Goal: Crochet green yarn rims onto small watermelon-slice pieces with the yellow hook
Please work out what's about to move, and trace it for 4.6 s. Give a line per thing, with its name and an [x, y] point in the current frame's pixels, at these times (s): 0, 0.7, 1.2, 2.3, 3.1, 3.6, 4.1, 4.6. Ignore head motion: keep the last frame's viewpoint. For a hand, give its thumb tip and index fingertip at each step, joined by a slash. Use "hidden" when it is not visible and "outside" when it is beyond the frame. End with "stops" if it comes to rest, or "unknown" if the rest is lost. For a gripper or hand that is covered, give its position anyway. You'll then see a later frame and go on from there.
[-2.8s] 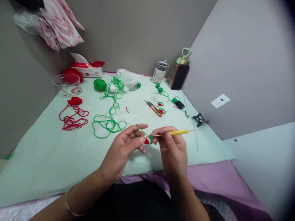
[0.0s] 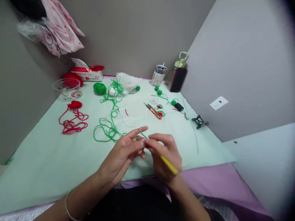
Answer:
yellow crochet hook: [169, 165] [183, 140] [179, 133] [186, 144] [176, 140] [176, 134] [158, 173] [167, 161]
right hand: [153, 146]/[146, 141] [165, 136]/[158, 137] [167, 133]/[159, 137] [164, 138]/[157, 136] [158, 137]/[152, 136] [165, 132]/[157, 136] [149, 149]/[141, 144] [150, 143]/[144, 140]

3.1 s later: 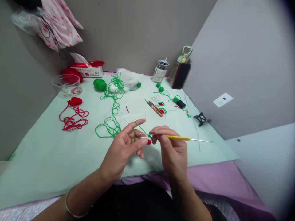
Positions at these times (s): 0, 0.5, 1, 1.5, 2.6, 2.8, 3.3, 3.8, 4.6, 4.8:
yellow crochet hook: [179, 138] [179, 131] [159, 171] [169, 159] [185, 151] [173, 161] [181, 139] [176, 136] [186, 149] [171, 170]
small crocheted watermelon slice: [149, 141] [148, 142] [146, 140] [145, 139] [144, 141] [144, 138] [147, 140] [147, 138] [144, 139] [141, 139]
left hand: [151, 137]/[146, 120] [149, 136]/[149, 124] [152, 137]/[146, 121] [152, 136]/[149, 122] [146, 137]/[146, 126] [149, 137]/[145, 121] [152, 137]/[149, 122] [150, 135]/[151, 125] [147, 136]/[148, 125] [149, 138]/[146, 123]
right hand: [160, 134]/[154, 134] [167, 130]/[158, 134] [151, 147]/[143, 142] [152, 141]/[145, 137] [161, 143]/[153, 140] [151, 146]/[144, 141] [157, 134]/[150, 133] [158, 132]/[151, 132] [163, 141]/[153, 140] [149, 148]/[141, 142]

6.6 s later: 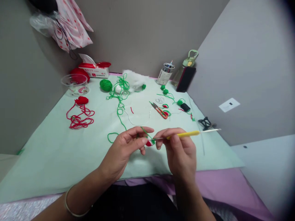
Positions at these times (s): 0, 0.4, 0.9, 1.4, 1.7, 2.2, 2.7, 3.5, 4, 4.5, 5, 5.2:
yellow crochet hook: [187, 134] [190, 170] [189, 143] [191, 141] [181, 135] [187, 155] [180, 162] [179, 171] [183, 142] [186, 140] [178, 139] [169, 157]
small crocheted watermelon slice: [149, 142] [147, 140] [149, 139] [144, 136] [149, 138] [145, 138] [148, 141] [151, 147] [150, 141] [147, 139] [151, 140] [147, 143]
left hand: [151, 138]/[154, 132] [151, 141]/[154, 130] [150, 136]/[151, 124] [148, 133]/[149, 124] [151, 135]/[153, 127] [149, 136]/[149, 124] [150, 136]/[151, 123] [158, 141]/[158, 129] [157, 141]/[156, 126] [153, 134]/[148, 119] [156, 139]/[152, 122] [155, 136]/[152, 122]
right hand: [172, 133]/[163, 136] [165, 153]/[155, 149] [168, 138]/[160, 138] [168, 135]/[161, 134] [163, 132]/[155, 132] [162, 145]/[153, 141] [158, 145]/[151, 139] [156, 148]/[152, 142] [163, 136]/[157, 135] [165, 136]/[158, 134] [162, 134]/[156, 133] [154, 141]/[148, 136]

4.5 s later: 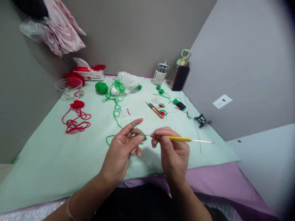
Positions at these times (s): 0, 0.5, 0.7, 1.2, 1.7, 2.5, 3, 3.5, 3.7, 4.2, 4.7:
yellow crochet hook: [180, 139] [172, 139] [164, 157] [175, 142] [178, 142] [189, 145] [188, 152] [181, 144] [180, 143] [180, 151] [181, 137]
small crocheted watermelon slice: [142, 140] [146, 141] [143, 144] [148, 144] [150, 143] [147, 142] [144, 143] [149, 146] [147, 146] stops
left hand: [148, 135]/[143, 121] [151, 140]/[147, 123] [150, 136]/[147, 123] [153, 140]/[153, 128] [155, 138]/[152, 125] [152, 137]/[148, 121] [151, 141]/[140, 116] [151, 144]/[136, 116] [151, 145]/[136, 118] [150, 144]/[136, 116] [150, 136]/[146, 119]
right hand: [160, 136]/[152, 134] [157, 134]/[150, 134] [150, 141]/[143, 137] [158, 137]/[153, 136] [160, 137]/[155, 134] [171, 140]/[162, 138] [166, 144]/[157, 142] [162, 140]/[156, 140] [162, 140]/[156, 140] [159, 142]/[154, 139] [166, 135]/[160, 136]

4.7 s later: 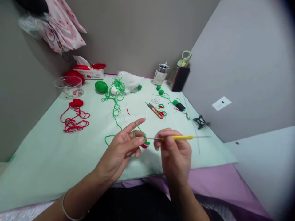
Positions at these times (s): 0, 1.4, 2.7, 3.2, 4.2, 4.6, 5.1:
yellow crochet hook: [181, 138] [188, 143] [188, 146] [177, 151] [173, 149] [182, 139] [182, 149]
left hand: [150, 136]/[145, 118] [152, 137]/[152, 130] [152, 139]/[150, 127] [154, 147]/[142, 119] [150, 140]/[147, 123] [151, 138]/[148, 123] [149, 134]/[149, 128]
right hand: [166, 135]/[160, 136] [170, 135]/[163, 133] [171, 140]/[163, 139] [154, 146]/[149, 141] [152, 143]/[147, 139] [166, 136]/[160, 136] [161, 140]/[156, 135]

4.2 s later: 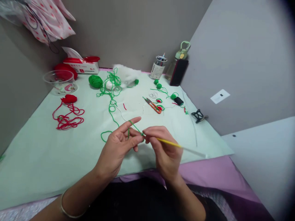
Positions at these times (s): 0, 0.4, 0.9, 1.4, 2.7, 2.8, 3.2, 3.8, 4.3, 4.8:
yellow crochet hook: [170, 143] [180, 132] [179, 143] [183, 131] [179, 134] [178, 134] [156, 171] [174, 141] [172, 139] [182, 135]
small crocheted watermelon slice: [142, 138] [142, 138] [139, 137] [141, 137] [141, 144] [143, 144] [142, 142] [141, 138] [144, 139] [141, 139]
left hand: [146, 135]/[143, 117] [147, 133]/[144, 118] [145, 129]/[145, 122] [146, 131]/[146, 122] [148, 141]/[141, 115] [148, 143]/[138, 113] [148, 140]/[137, 114] [147, 136]/[142, 117] [149, 136]/[146, 120] [147, 131]/[145, 118]
right hand: [149, 138]/[142, 134] [163, 130]/[156, 131] [157, 135]/[152, 129] [167, 128]/[161, 128] [163, 133]/[156, 135] [163, 133]/[156, 135] [146, 145]/[140, 141] [150, 138]/[146, 134] [154, 134]/[149, 133] [162, 132]/[157, 131]

